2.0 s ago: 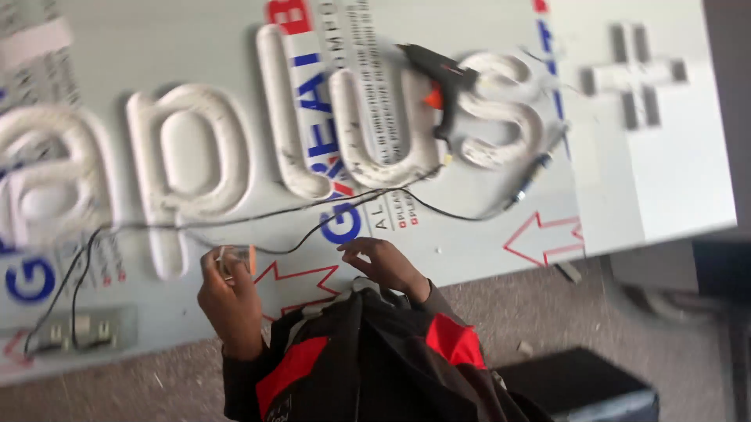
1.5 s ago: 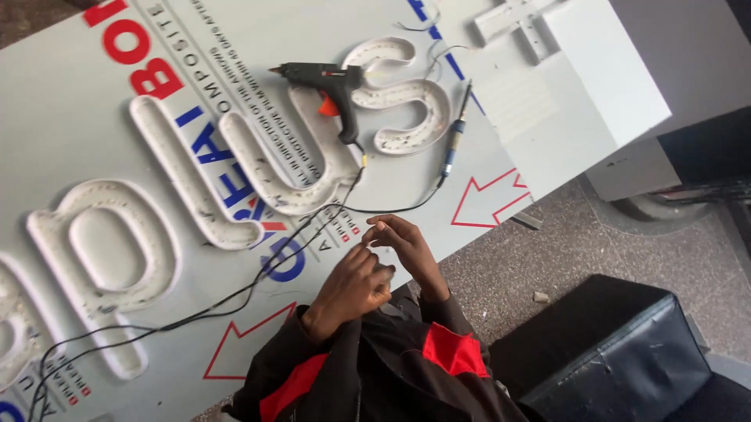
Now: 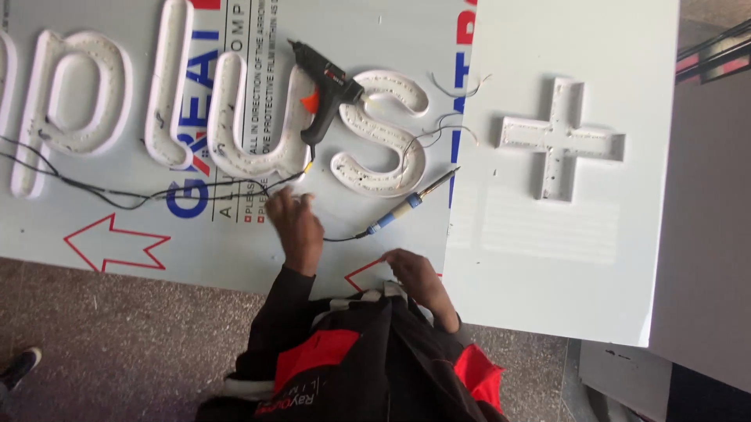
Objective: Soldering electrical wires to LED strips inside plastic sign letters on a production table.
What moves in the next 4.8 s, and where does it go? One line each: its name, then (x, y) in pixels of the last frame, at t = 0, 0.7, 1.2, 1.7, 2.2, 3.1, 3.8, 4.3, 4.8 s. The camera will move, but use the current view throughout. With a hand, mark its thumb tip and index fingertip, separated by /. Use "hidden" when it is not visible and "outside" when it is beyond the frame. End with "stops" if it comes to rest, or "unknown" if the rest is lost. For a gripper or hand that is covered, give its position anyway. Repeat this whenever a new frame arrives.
blue-handled soldering iron: (408, 204) (408, 204) (408, 204) (408, 204) (408, 204) (408, 204) (408, 204) (417, 204) (459, 192)
short strand of solder wire: hidden (375, 219) (375, 229) (375, 240) (375, 251) (373, 244) (375, 247) (348, 188) (354, 187)
left hand: (310, 213)/(312, 200) (365, 179)/(363, 179) (375, 173)/(368, 175) (374, 247)/(381, 231) (330, 235)/(332, 234) (358, 233)/(363, 236) (373, 247)/(374, 253) (345, 187)/(340, 186) (246, 185)/(254, 188)
right hand: (388, 261)/(380, 258) (394, 238)/(385, 235) (401, 240)/(399, 229) (397, 244)/(393, 241) (387, 262)/(381, 261) (387, 249)/(381, 257) (385, 251)/(377, 261) (394, 221)/(388, 220) (446, 195)/(452, 191)

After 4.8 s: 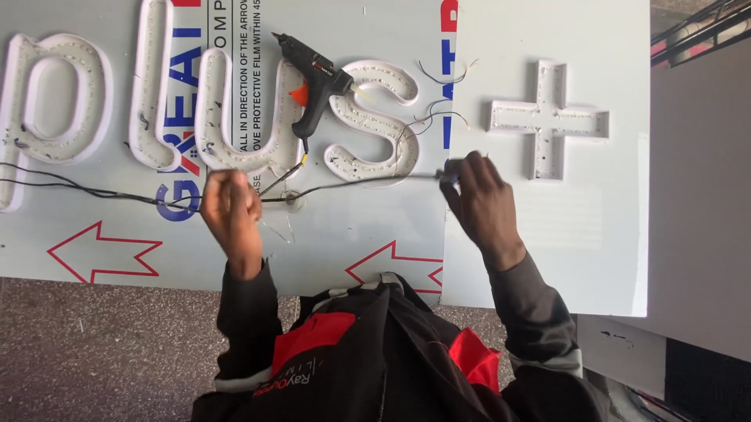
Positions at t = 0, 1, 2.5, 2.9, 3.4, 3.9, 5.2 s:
blue-handled soldering iron: (453, 173) (437, 151) (420, 136) (419, 137) (419, 155) (393, 169) (431, 155)
left hand: (240, 175)/(248, 179) (358, 174)/(352, 174) (355, 176)/(348, 180) (355, 176)/(347, 180) (348, 170)/(344, 171) (348, 172)/(346, 172) (354, 174)/(348, 173)
right hand: (441, 176)/(448, 170) (468, 120)/(451, 140) (441, 105)/(423, 124) (440, 104)/(424, 123) (413, 144)/(417, 147) (403, 203)/(403, 204) (431, 142)/(434, 151)

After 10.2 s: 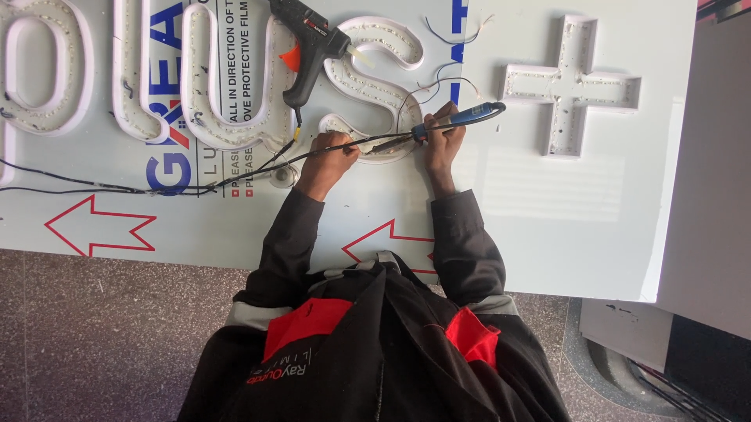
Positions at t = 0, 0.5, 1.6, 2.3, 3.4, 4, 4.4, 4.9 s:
blue-handled soldering iron: (428, 129) (427, 128) (427, 129) (427, 129) (494, 115) (498, 110) (477, 113) (475, 112)
short thin electrical wire: (401, 105) (401, 105) (401, 105) (401, 105) (409, 98) (394, 102) (366, 132) (332, 169)
left hand: (353, 149)/(350, 154) (357, 147)/(350, 155) (358, 148)/(351, 154) (352, 146)/(347, 156) (410, 90)/(403, 87) (397, 74)/(394, 70) (331, 151)/(331, 151) (334, 133)/(338, 139)
right hand: (426, 115)/(431, 123) (424, 113)/(428, 121) (424, 116)/(429, 123) (425, 114)/(431, 123) (501, 107)/(501, 110) (501, 104)/(504, 104) (482, 109)/(483, 108) (482, 107)/(481, 107)

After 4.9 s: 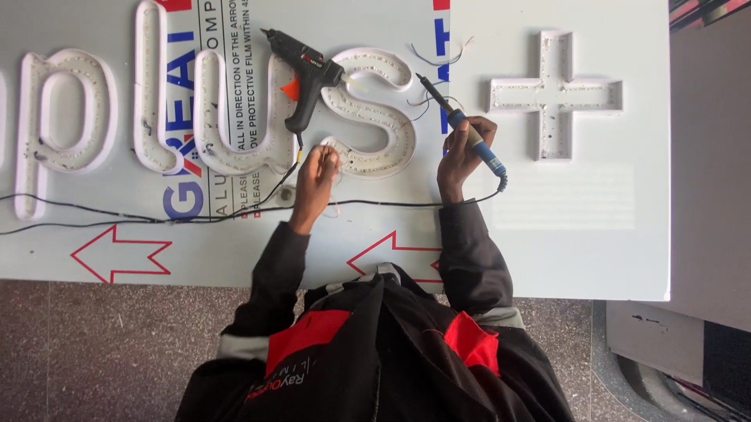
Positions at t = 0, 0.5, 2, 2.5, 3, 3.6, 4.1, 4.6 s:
blue-handled soldering iron: (462, 125) (454, 128) (430, 140) (431, 144) (435, 152) stops
short thin electrical wire: (333, 188) (336, 179) (343, 174) (353, 177) (357, 175) stops
left hand: (333, 155)/(338, 161) (324, 160)/(328, 155) (352, 174)/(353, 167) (357, 183)/(358, 178) stops
right hand: (468, 121)/(468, 121) (461, 119)/(459, 122) (443, 126)/(437, 137) (447, 127)/(441, 141) stops

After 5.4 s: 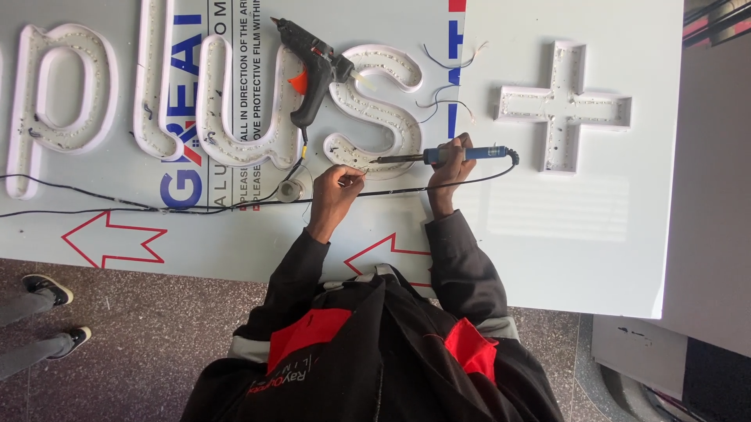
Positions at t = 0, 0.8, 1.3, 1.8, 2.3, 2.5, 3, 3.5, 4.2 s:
blue-handled soldering iron: (439, 156) (437, 155) (453, 143) (453, 142) (447, 146) (434, 154) (434, 154) (431, 157) (442, 129)
short thin electrical wire: (361, 171) (361, 172) (350, 163) (338, 153) (326, 142) (338, 151) (356, 168) (360, 172) (361, 154)
left hand: (363, 180)/(362, 176) (362, 181)/(362, 177) (351, 178)/(353, 178) (322, 134)/(327, 136) (318, 150)/(321, 148) (344, 167)/(349, 161) (357, 170)/(354, 170) (356, 172)/(352, 174) (355, 153)/(355, 154)
right hand: (458, 137)/(450, 149) (453, 135)/(445, 148) (470, 132)/(460, 138) (472, 132)/(460, 136) (464, 133)/(454, 143) (450, 135)/(440, 149) (448, 137)/(440, 148) (442, 139)/(436, 149) (434, 129)/(431, 125)

